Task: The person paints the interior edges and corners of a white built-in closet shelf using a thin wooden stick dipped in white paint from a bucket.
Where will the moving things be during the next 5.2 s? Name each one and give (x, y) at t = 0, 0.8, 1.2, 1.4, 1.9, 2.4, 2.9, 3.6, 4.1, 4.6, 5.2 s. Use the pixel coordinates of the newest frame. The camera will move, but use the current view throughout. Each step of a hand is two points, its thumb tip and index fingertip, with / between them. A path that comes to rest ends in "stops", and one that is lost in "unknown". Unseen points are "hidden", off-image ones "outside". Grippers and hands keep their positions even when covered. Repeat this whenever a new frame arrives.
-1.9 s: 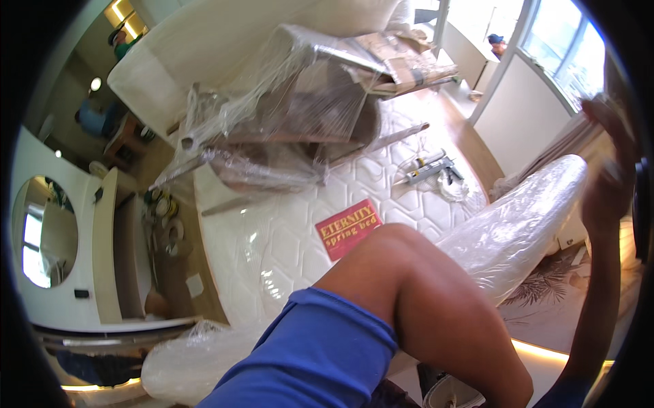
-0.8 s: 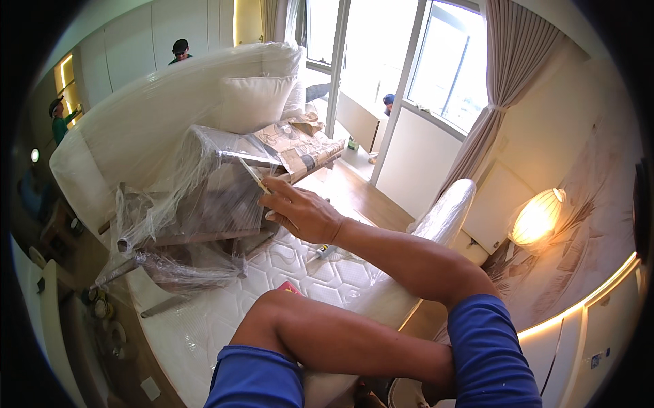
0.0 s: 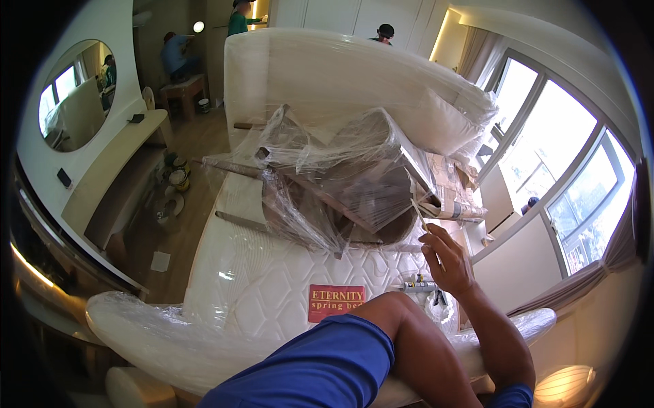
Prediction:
thin wooden paintbrush: (427, 231) (430, 233) (427, 237) (429, 231) (424, 237) (440, 224) (499, 205) outside outside outside outside
right hand: (426, 248)/(425, 239) (432, 246)/(428, 239) (426, 253)/(422, 244) (428, 251)/(423, 238) (421, 254)/(419, 243) (435, 238)/(434, 227) (490, 219)/(491, 211) outside outside outside outside

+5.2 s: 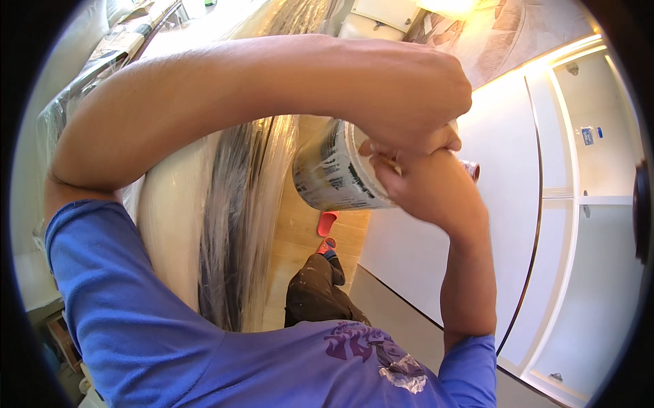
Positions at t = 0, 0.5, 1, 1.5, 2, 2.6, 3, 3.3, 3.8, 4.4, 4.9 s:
thin wooden paintbrush: (386, 159) (388, 151) (390, 144) (392, 137) (459, 179) (461, 214) (605, 285) (604, 264) (573, 253) (569, 247) (569, 244)
white paint bucket: (342, 168) (362, 156) (373, 154) (357, 147) (364, 135) (399, 139) (387, 139) (388, 136) (382, 135) (385, 133) (388, 135)
left hand: (440, 136)/(412, 116) (438, 107)/(400, 110) (441, 98)/(407, 108) (424, 96)/(403, 97) (386, 95)/(392, 92) (402, 73)/(386, 82) (390, 72)/(377, 79) (391, 69)/(376, 77) (378, 72)/(362, 78) stops
right hand: (385, 162)/(375, 151) (384, 129)/(372, 121) (368, 127)/(362, 119) (398, 143)/(393, 133) (468, 198)/(462, 181) (456, 222)/(456, 209) (601, 289)/(606, 279) (606, 258)/(607, 250) (570, 258)/(574, 245) (565, 254)/(568, 242) (565, 250)/(567, 239)

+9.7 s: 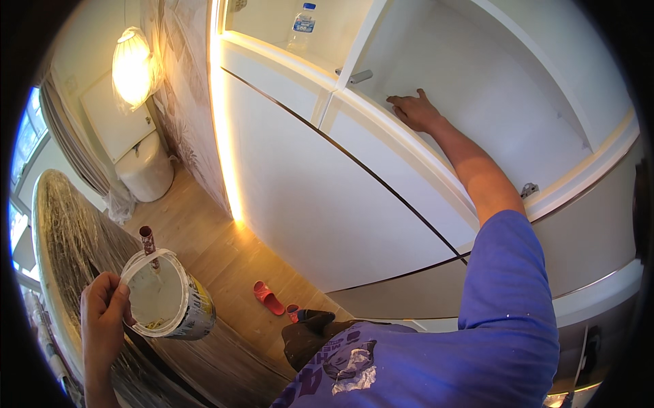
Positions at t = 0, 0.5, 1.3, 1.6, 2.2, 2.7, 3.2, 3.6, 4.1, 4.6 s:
thin wooden paintbrush: (395, 103) (396, 104) (397, 98) (397, 103) (397, 103) (398, 100) (397, 101) (396, 104) (403, 92) (397, 105)
right hand: (397, 108)/(391, 100) (398, 108)/(391, 100) (399, 104)/(393, 95) (399, 109)/(393, 100) (400, 109)/(393, 100) (401, 106)/(394, 96) (399, 106)/(392, 97) (400, 109)/(393, 100) (405, 99)/(400, 87) (401, 108)/(393, 101)

